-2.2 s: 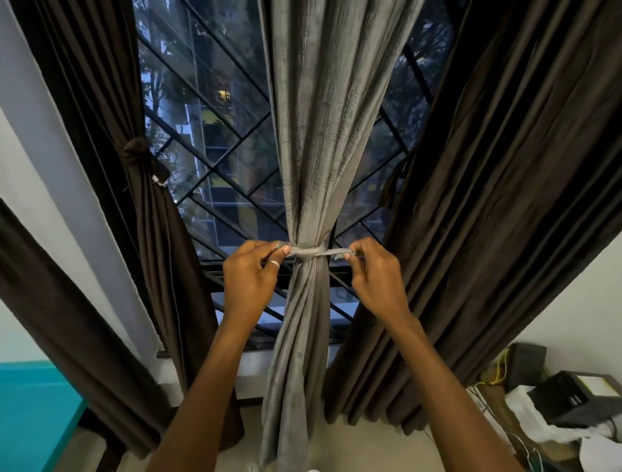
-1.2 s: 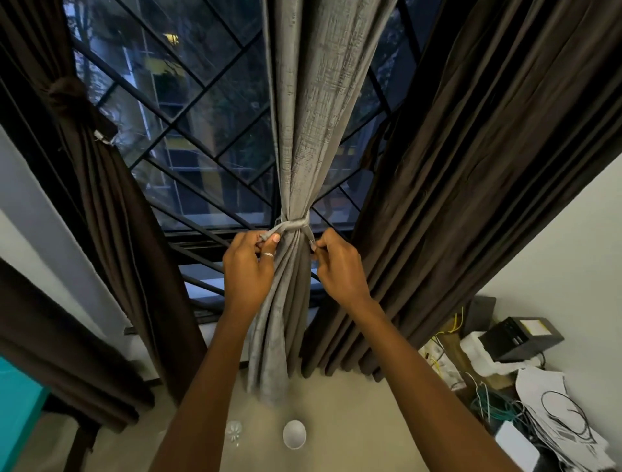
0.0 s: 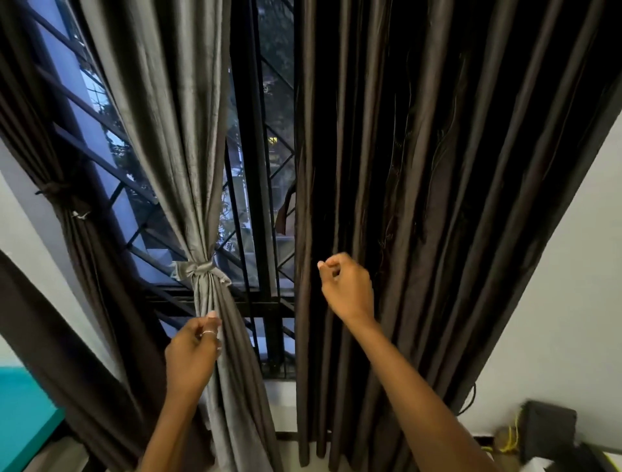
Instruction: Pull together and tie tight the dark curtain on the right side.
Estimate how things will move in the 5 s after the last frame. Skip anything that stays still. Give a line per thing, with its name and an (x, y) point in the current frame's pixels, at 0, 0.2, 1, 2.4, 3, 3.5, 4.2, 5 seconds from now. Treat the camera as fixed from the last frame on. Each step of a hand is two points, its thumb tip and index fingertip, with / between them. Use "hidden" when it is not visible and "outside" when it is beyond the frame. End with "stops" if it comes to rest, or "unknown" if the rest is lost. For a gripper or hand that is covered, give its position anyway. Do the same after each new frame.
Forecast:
dark brown curtain: (345, 224) (345, 224) (322, 205) (324, 201) (335, 196) (337, 199) (349, 208) (358, 201)
left hand: (212, 313)/(221, 325) (236, 294)/(242, 312) (267, 201)/(257, 227) (269, 205)/(252, 231) (283, 201)/(273, 236) (286, 205)/(279, 232) (266, 199)/(251, 226) (299, 209)/(293, 236)
right hand: (320, 263)/(326, 266) (303, 227)/(327, 218) (268, 247)/(274, 247) (320, 234)/(328, 222) (287, 235)/(284, 234) (291, 234)/(283, 228) (408, 212)/(412, 226) (306, 235)/(304, 240)

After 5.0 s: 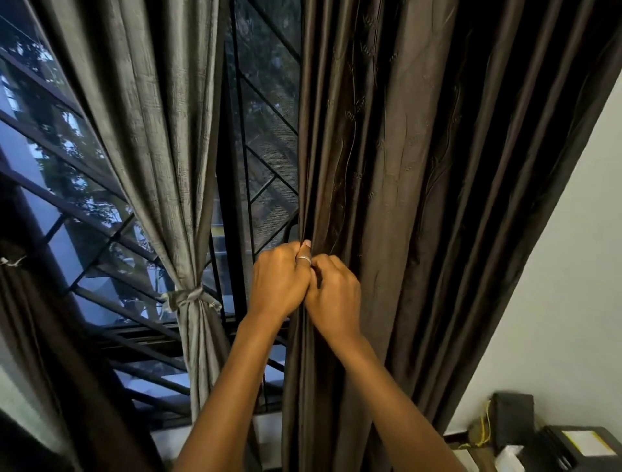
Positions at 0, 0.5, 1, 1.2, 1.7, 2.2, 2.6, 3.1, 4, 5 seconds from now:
dark brown curtain: (350, 224) (358, 224) (357, 227) (353, 225) (339, 225) (342, 219) (350, 220) (346, 214) (338, 217) (352, 218)
left hand: (305, 241)/(302, 272) (312, 239)/(308, 268) (299, 238)/(293, 267) (290, 235)/(282, 265) (296, 239)/(287, 266) (318, 244)/(309, 273) (350, 241)/(321, 271) (327, 243)/(337, 241) (315, 264)/(310, 248) (320, 244)/(308, 219)
right hand: (312, 267)/(309, 273) (316, 267)/(315, 272) (405, 242)/(445, 230) (410, 249)/(414, 261) (379, 269)/(379, 281) (326, 268)/(323, 275) (328, 281)/(325, 278) (366, 235)/(391, 219) (347, 239)/(359, 247) (359, 241)/(347, 248)

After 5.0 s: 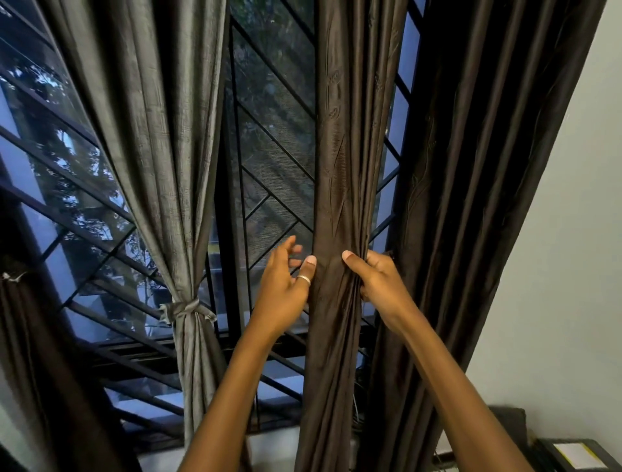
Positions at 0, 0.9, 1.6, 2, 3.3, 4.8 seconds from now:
dark brown curtain: (340, 234) (350, 232) (336, 228) (332, 223) (339, 225) (335, 218)
left hand: (310, 257)/(300, 235) (347, 268)/(329, 243) (330, 263)/(319, 267) (319, 267)/(310, 245) (324, 267)/(309, 291) (313, 262)/(323, 248)
right hand: (347, 254)/(336, 261) (354, 253)/(365, 278) (357, 260)/(352, 254) (347, 264)/(334, 256) (307, 304)/(336, 267) (335, 246)/(339, 249)

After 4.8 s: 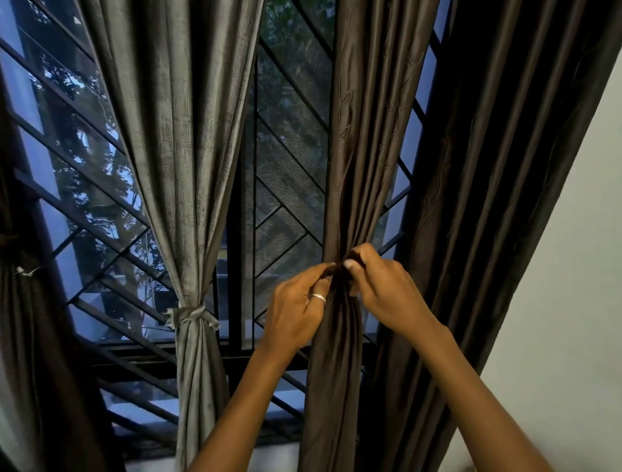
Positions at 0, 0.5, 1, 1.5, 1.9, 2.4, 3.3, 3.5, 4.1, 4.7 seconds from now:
dark brown curtain: (348, 234) (357, 227) (354, 228) (357, 230) (359, 228) (347, 228) (348, 237) (343, 241) (341, 236) (354, 220)
left hand: (324, 276)/(334, 262) (328, 289)/(346, 264) (331, 280)/(334, 274) (338, 281)/(332, 292) (343, 288)/(349, 281) (342, 274)/(335, 276) (329, 291)/(327, 296) (325, 293)/(322, 298) (305, 276)/(299, 290) (343, 277)/(333, 268)
right hand: (347, 262)/(351, 265) (343, 252)/(346, 263) (339, 252)/(344, 262) (345, 254)/(348, 264) (351, 247)/(350, 264) (341, 299)/(349, 280) (355, 302)/(352, 301) (354, 302)/(349, 297) (362, 290)/(358, 291) (438, 279)/(444, 273)

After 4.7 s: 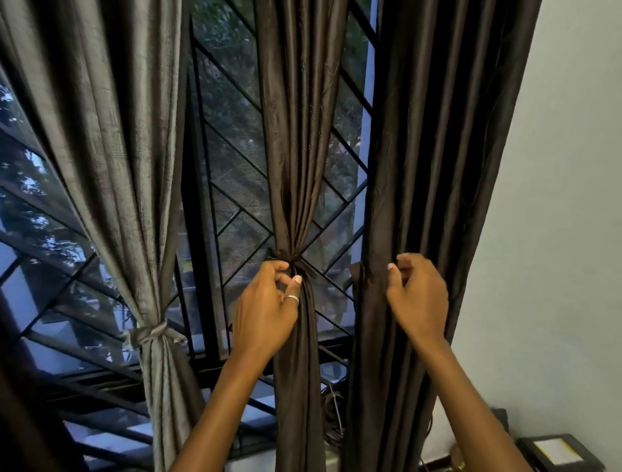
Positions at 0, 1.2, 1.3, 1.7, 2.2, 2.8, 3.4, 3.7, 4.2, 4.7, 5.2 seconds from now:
dark brown curtain: (423, 224) (403, 251) (401, 253) (392, 260) (384, 270) (404, 258) (435, 244) (442, 242) (417, 241) (420, 247) (455, 247)
left hand: (297, 275)/(288, 266) (307, 265)/(309, 287) (307, 265)/(308, 287) (305, 261)/(303, 287) (305, 263)/(308, 282) (353, 270)/(349, 297) (395, 262)/(370, 290) (381, 265)/(378, 288) (359, 264)/(348, 289) (355, 264)/(349, 290) (395, 271)/(389, 298)
right hand: (393, 265)/(398, 259) (426, 265)/(441, 255) (434, 252)/(462, 242) (445, 259)/(455, 272) (437, 276)/(442, 281) (362, 285)/(369, 293) (373, 288)/(372, 300) (383, 291)/(377, 295) (455, 259)/(459, 253) (464, 275)/(469, 277) (399, 296)/(395, 290)

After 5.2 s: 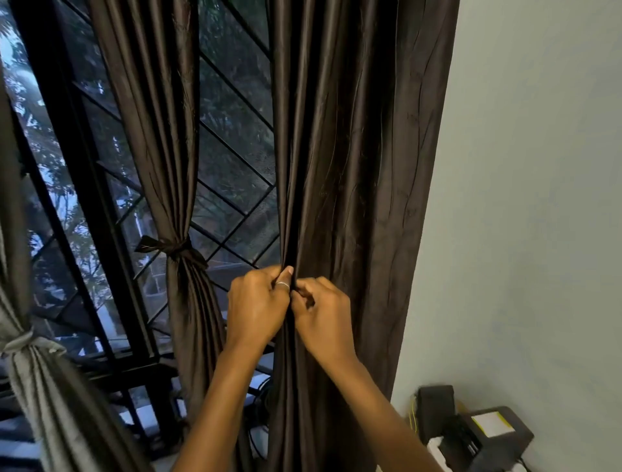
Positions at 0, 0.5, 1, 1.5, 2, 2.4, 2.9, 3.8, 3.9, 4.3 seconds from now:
dark brown curtain: (345, 238) (344, 237) (341, 235) (330, 233) (323, 238) (325, 232) (316, 228) (315, 230) (319, 231) (314, 233)
left hand: (287, 266)/(277, 297) (296, 262)/(288, 291) (275, 263)/(263, 296) (252, 258)/(240, 291) (307, 265)/(292, 296) (331, 261)/(299, 291) (299, 263)/(309, 263) (293, 267)/(292, 277) (302, 277)/(286, 290) (296, 298)/(294, 281)
right hand: (295, 292)/(291, 286) (299, 297)/(293, 306) (392, 253)/(425, 244) (401, 262)/(400, 273) (321, 288)/(323, 306) (311, 293)/(308, 302) (325, 266)/(337, 247) (319, 269)/(325, 265) (318, 266)/(334, 270) (316, 276)/(318, 287)

